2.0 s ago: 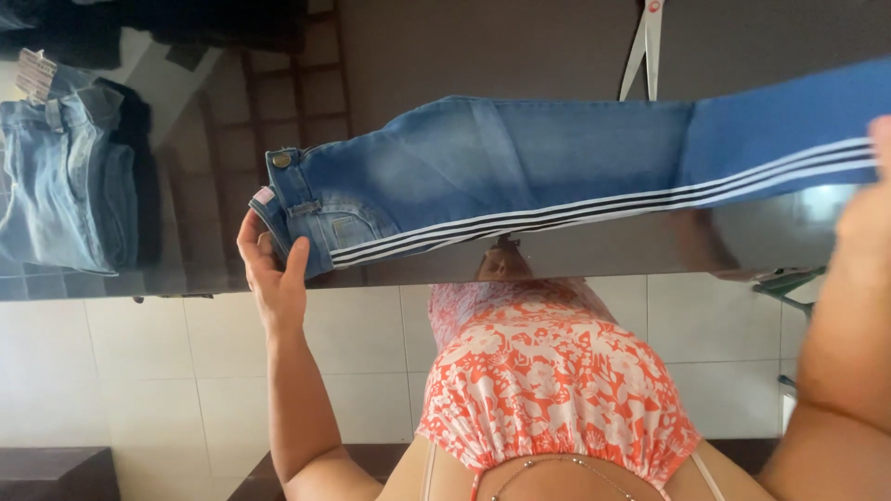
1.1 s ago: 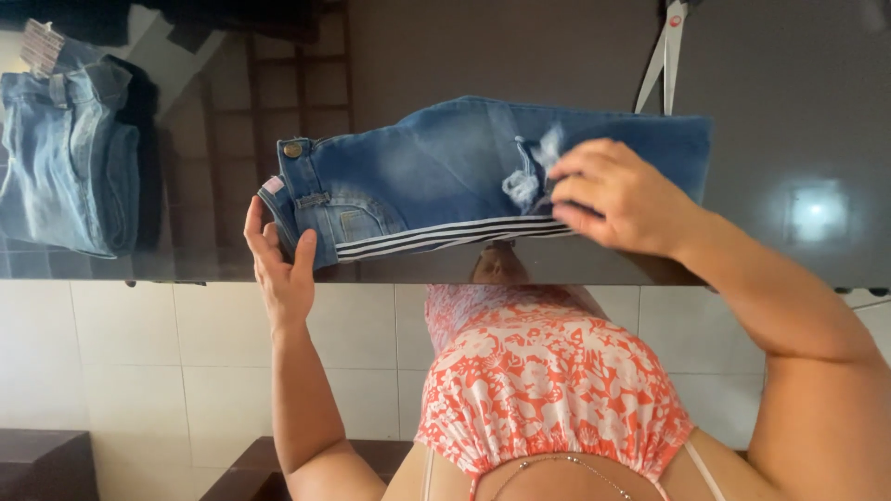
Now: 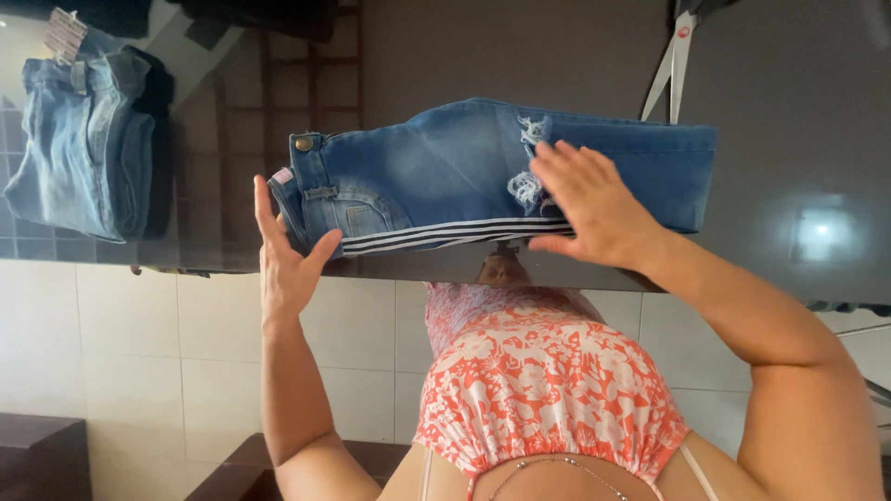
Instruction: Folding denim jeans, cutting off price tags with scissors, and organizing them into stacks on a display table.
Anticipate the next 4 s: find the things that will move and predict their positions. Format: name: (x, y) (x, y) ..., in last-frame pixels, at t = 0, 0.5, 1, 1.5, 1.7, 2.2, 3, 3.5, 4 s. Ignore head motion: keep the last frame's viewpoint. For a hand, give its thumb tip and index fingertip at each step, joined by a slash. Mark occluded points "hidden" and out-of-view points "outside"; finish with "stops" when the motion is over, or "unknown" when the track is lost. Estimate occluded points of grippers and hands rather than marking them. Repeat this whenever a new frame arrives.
blue jeans with black and white side stripes: (487, 177) (593, 122) (627, 159) (648, 159) (631, 162) (602, 210) (406, 25) outside outside
blue cargo jeans with price tag: (81, 146) (81, 146) (81, 146) (81, 146) (81, 146) (81, 146) (81, 146) (81, 146) (98, 190)
left hand: (340, 236)/(254, 181) (574, 227)/(578, 91) (555, 234)/(575, 165) (599, 148)/(591, 89) (574, 168)/(544, 130) (478, 185)/(466, 189) (389, 195)/(388, 187) (340, 168)/(312, 119) (285, 121)/(262, 91)
right hand: (526, 249)/(529, 164) (676, 196)/(618, 156) (766, 202)/(714, 156) (729, 180)/(739, 191) (713, 173)/(703, 156) (635, 197)/(664, 153) unknown

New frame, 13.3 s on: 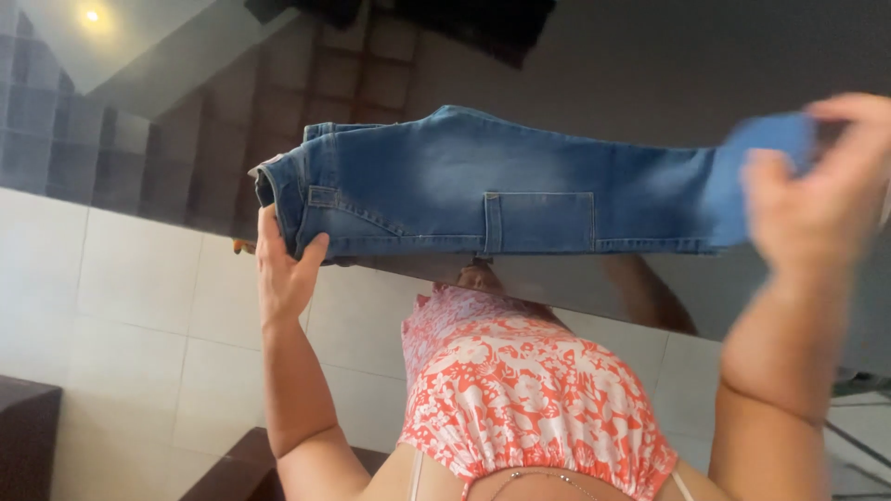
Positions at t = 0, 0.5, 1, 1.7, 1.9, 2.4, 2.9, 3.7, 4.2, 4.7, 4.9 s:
blue cargo jeans with price tag: (501, 188) (473, 188) (597, 186) (606, 173) (603, 179) (594, 166) (490, 147) (441, 182) (426, 177) outside outside
left hand: (321, 231)/(290, 205) (344, 241)/(300, 194) (623, 246)/(665, 179) (590, 247)/(578, 190) (588, 261)/(583, 211) (562, 273)/(566, 222) (433, 229)/(428, 198) (392, 170)/(369, 144) (371, 170)/(342, 139) (309, 179)/(289, 157) (307, 176)/(287, 156)
right hand: (729, 145)/(750, 98) (532, 229)/(541, 177) (667, 235)/(682, 198) (674, 209)/(698, 148) (678, 162)/(712, 99) (619, 205)/(623, 154) (520, 173)/(529, 122) (471, 190)/(460, 166) (464, 185)/(452, 156) outside outside

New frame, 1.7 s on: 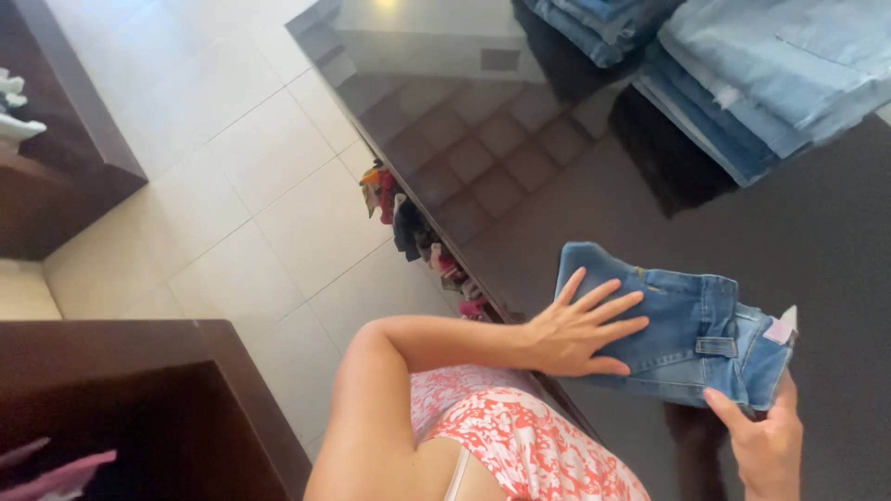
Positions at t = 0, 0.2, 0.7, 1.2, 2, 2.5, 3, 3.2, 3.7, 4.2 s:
blue cargo jeans with price tag: (671, 327) (666, 330) (666, 315) (595, 243) (541, 241) (534, 230) outside outside outside outside
left hand: (623, 374)/(643, 322) (614, 384)/(637, 341) (581, 380)/(617, 340) (512, 270)/(524, 245) (518, 207)/(518, 177) (505, 195)/(504, 160) (454, 171)/(453, 146) (453, 167)/(452, 146) (460, 172)/(460, 154) (462, 164)/(466, 149)
right hand: (713, 394)/(761, 360) (738, 359)/(797, 329) (668, 359)/(695, 322) (604, 278)/(636, 247) (556, 264)/(561, 241) (555, 257)/(562, 229) outside outside outside outside

